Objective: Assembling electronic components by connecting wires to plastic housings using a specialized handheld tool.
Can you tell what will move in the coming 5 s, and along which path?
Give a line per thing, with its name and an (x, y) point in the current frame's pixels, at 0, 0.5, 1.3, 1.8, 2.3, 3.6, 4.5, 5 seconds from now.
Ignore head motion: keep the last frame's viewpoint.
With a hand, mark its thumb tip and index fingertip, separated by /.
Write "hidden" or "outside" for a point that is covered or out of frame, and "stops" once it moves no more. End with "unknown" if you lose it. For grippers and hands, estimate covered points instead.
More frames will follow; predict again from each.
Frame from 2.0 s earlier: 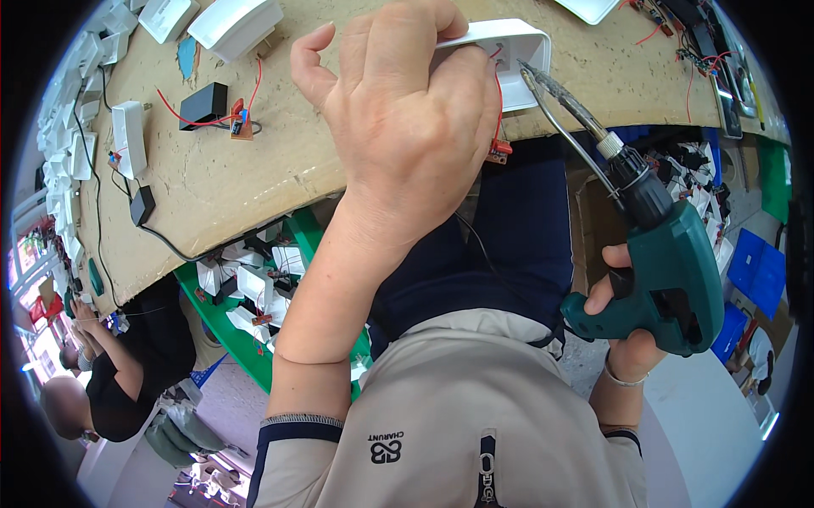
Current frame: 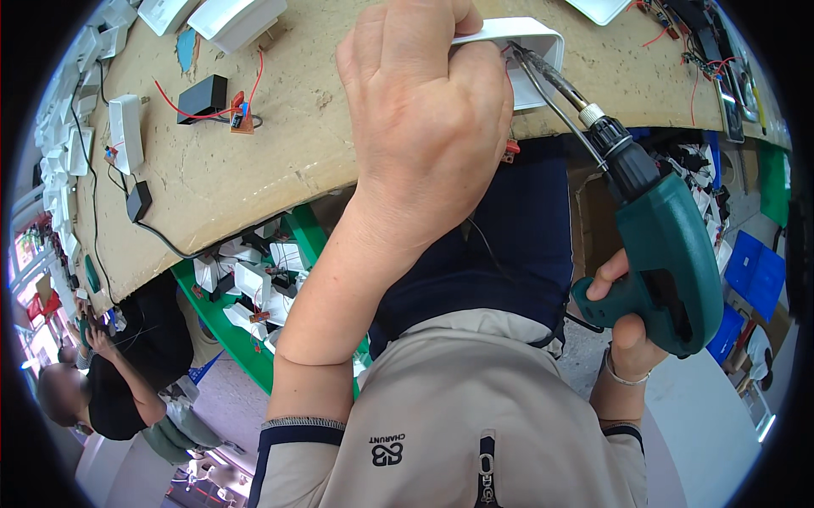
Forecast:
green soldering gun: (659, 241) (661, 245) (662, 246) (692, 269) (709, 266) (713, 231) stops
white plastic housing: hidden hidden (523, 62) (528, 50) (315, 325) hidden hidden hidden
white plastic housing: (238, 18) (238, 18) (238, 18) (238, 18) (238, 18) outside (464, 51) (464, 51)
circuit board with red wires and black box: (226, 109) (226, 109) (226, 109) (226, 109) (226, 109) (226, 109) (226, 109) (236, 95)
right hand: (624, 346)/(630, 236) (622, 349)/(642, 222) (625, 350)/(643, 221) (654, 379)/(660, 240) (716, 337)/(682, 208) (711, 311)/(690, 196) (709, 317)/(691, 202) (708, 317)/(692, 197)

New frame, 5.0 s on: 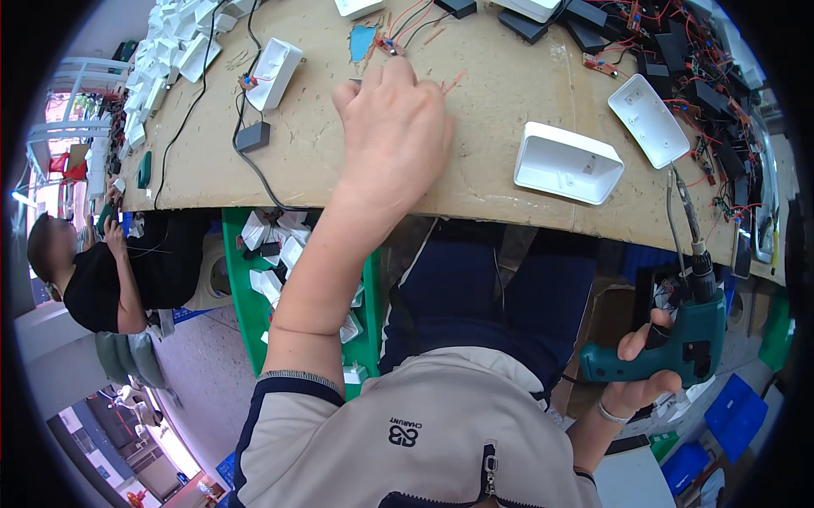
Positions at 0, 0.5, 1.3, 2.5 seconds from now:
green soldering gun: (689, 333) (690, 325) (657, 221) (674, 333)
white plastic housing: (568, 164) (568, 164) (568, 164) (587, 159)
circuit board with red wires and black box: (409, 110) (433, 108) (567, 228) (587, 172)
left hand: (451, 118)/(421, 103) (424, 122)/(434, 104) (534, 232)/(552, 227) (569, 177)/(570, 171)
right hand: (673, 393)/(682, 305) (674, 386)/(678, 295) (691, 269)/(644, 185) (658, 395)/(653, 303)

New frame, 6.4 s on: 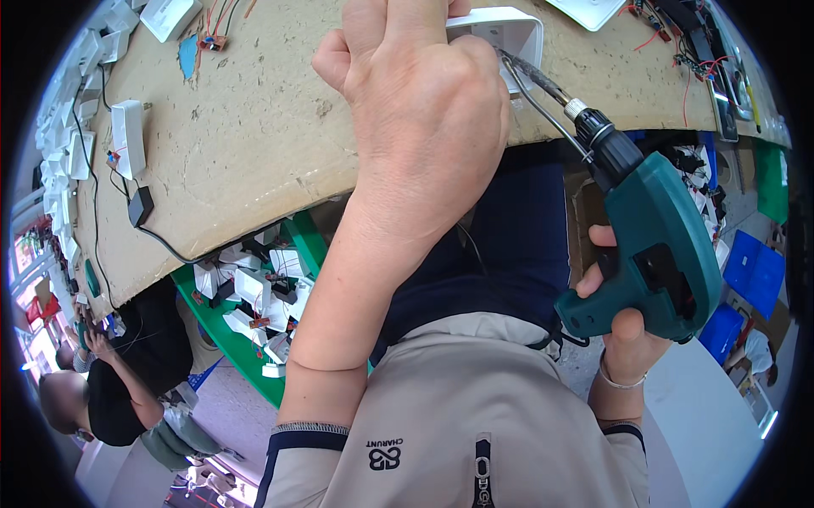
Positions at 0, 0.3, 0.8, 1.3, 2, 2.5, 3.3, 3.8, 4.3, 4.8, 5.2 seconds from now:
green soldering gun: (651, 229) (672, 260) (660, 133) (611, 95) (606, 91) (608, 89) hidden hidden (611, 92) (667, 146) (691, 247)
white plastic housing: hidden (503, 44) (498, 43) (488, 43) (463, 65) (460, 59) (479, 55) (495, 51) (490, 51) (508, 50) (511, 50)
circuit board with red wires and black box: hidden hidden hidden hidden (477, 161) (477, 107) (502, 87) (494, 110) (466, 135) (492, 120) (495, 120)
right hand: (626, 333)/(636, 211) (645, 352)/(650, 222) (720, 210)/(627, 85) (692, 141)/(575, 52) (691, 134)/(578, 50) (684, 128)/(571, 53) unknown

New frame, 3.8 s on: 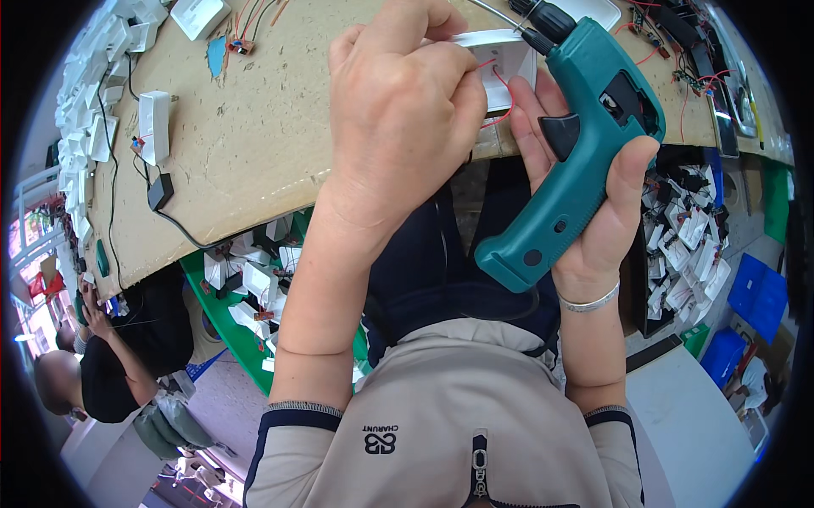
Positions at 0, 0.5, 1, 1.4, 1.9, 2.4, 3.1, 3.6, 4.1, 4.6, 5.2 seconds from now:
green soldering gun: hidden (602, 107) (654, 157) (679, 255) (647, 235) (643, 224) (642, 220) (640, 224) (641, 229) (659, 247) (680, 268)
white plastic housing: (493, 70) (491, 69) (506, 69) (509, 69) (511, 70) (511, 70) (510, 70) (511, 69) (513, 70) (512, 70) (504, 67)
circuit board with red wires and black box: (491, 122) (465, 143) (490, 131) stops
left hand: (494, 49)/(500, 40) (503, 69)/(504, 63) (502, 40)/(504, 47) (501, 35)/(499, 49) (497, 34)/(498, 46) (495, 30)/(507, 39) (493, 27)/(510, 35) (494, 28)/(510, 37) (496, 27)/(503, 39) (496, 30)/(508, 39) (498, 42)/(491, 51)

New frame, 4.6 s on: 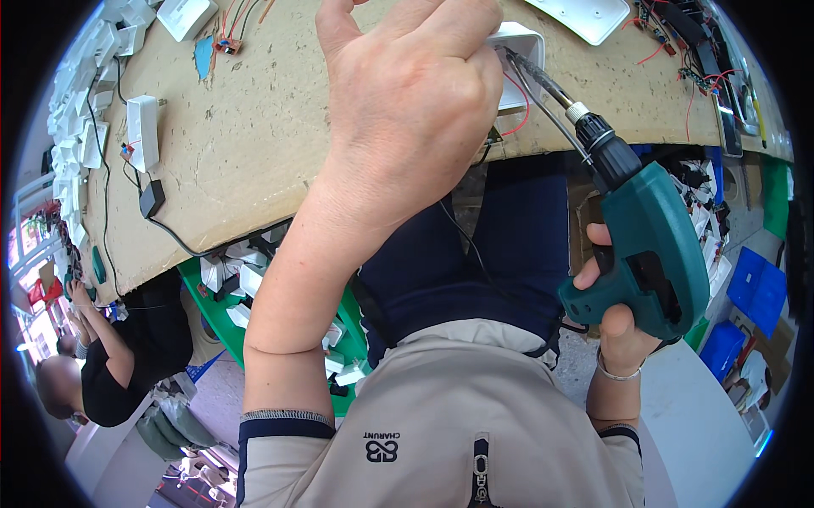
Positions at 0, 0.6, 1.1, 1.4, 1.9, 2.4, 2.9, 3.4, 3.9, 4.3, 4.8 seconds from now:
green soldering gun: (666, 253) (685, 275) (707, 285) (720, 278) (714, 257) (767, 258) (756, 242) (735, 232) (727, 223) (693, 169) (657, 149)
white plastic housing: (514, 66) (505, 63) (491, 115) (232, 318) (322, 351) hidden hidden hidden hidden hidden hidden
circuit board with red wires and black box: (493, 135) (488, 132) (485, 203) (281, 377) hidden hidden hidden hidden hidden hidden hidden
white plastic housing: (186, 15) (186, 15) (186, 15) (186, 15) (186, 15) (186, 15) outside (379, 64) (379, 64) (379, 64) (396, 73)
circuit board with red wires and black box: (229, 43) (229, 43) (229, 43) (229, 43) (229, 43) (229, 43) (229, 43) (229, 43) outside hidden (384, 210)
left hand: (496, 22)/(509, 33) (498, 35)/(490, 45) (438, 120)/(428, 120) (233, 320)/(212, 324) (324, 352)/(319, 346) (156, 53)/(154, 40) (196, 13)/outside outside (261, 0)/(260, 3) unknown

